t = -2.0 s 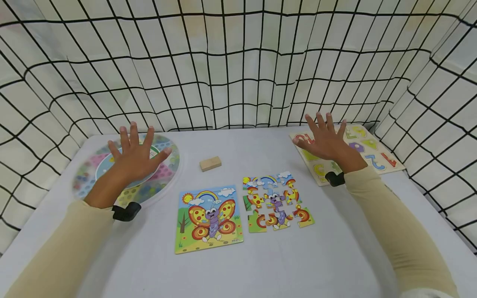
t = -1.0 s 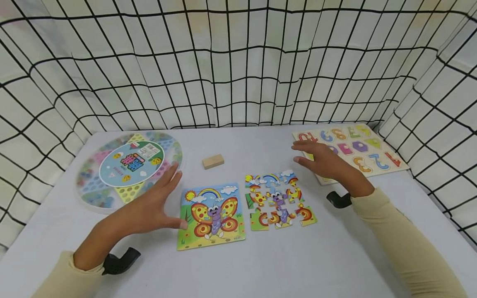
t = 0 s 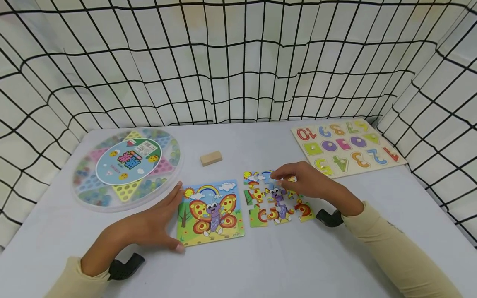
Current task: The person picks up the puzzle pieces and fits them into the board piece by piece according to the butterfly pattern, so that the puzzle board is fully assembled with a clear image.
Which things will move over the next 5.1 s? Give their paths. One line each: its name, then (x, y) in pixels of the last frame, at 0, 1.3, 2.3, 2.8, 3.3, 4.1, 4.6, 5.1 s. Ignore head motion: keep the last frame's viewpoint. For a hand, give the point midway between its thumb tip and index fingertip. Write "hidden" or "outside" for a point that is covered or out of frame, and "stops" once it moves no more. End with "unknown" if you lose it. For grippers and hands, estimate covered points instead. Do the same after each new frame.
green corner puzzle piece with grass and wing edge: (258, 218) (258, 218) (256, 219) (240, 209) (226, 218) (200, 227) (197, 229) (192, 229)
right hand: (266, 181) (244, 214) (244, 212) (232, 199) (215, 209) (191, 215) (187, 219) (181, 221)

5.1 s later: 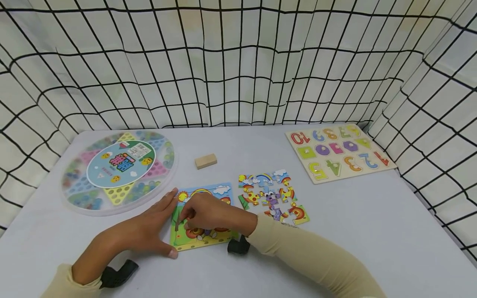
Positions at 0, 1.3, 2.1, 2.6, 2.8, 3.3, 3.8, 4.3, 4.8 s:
right hand: (175, 224) (178, 219) (208, 195) (232, 195) (241, 197) (255, 200) (264, 204) (263, 213) (264, 216)

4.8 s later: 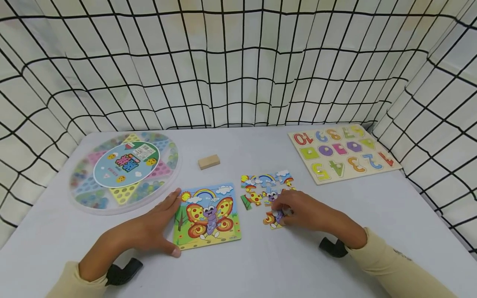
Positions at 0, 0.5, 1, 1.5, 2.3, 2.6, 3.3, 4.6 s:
puzzle piece with butterfly's lower body and feet: (276, 219) (275, 218) (270, 219) (254, 219) (225, 223) (219, 222) (207, 225) (203, 228)
right hand: (266, 216) (265, 216) (259, 214) (245, 213) (216, 218) (209, 217) (196, 218) (193, 223)

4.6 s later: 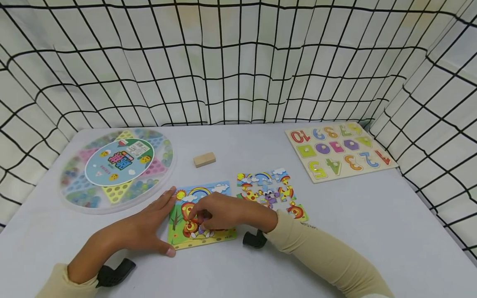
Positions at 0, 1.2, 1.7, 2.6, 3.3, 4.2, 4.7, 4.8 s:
right hand: (188, 222) (190, 224) (190, 224) (213, 202) (239, 198) (267, 195) (281, 196) (284, 198)

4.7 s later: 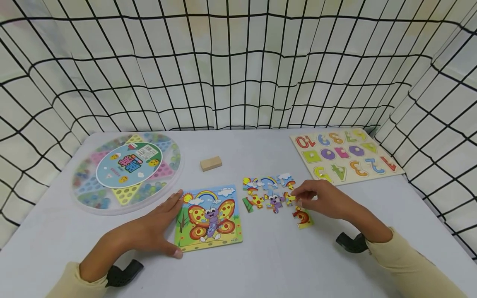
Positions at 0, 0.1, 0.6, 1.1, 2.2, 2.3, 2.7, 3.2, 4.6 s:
corner puzzle piece with round red-orange wing: (303, 218) (303, 218) (303, 218) (303, 218) (298, 215) (296, 215) (288, 213) (276, 213) (238, 229)
right hand: (286, 200) (289, 202) (294, 209) (292, 213) (287, 206) (285, 205) (276, 203) (263, 203) (228, 216)

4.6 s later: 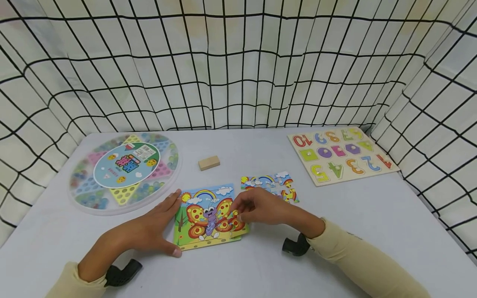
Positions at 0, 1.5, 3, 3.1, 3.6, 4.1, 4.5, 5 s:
right hand: (226, 215) (214, 217) (213, 219) (214, 220) (214, 212) (226, 202) (236, 196) (242, 196)

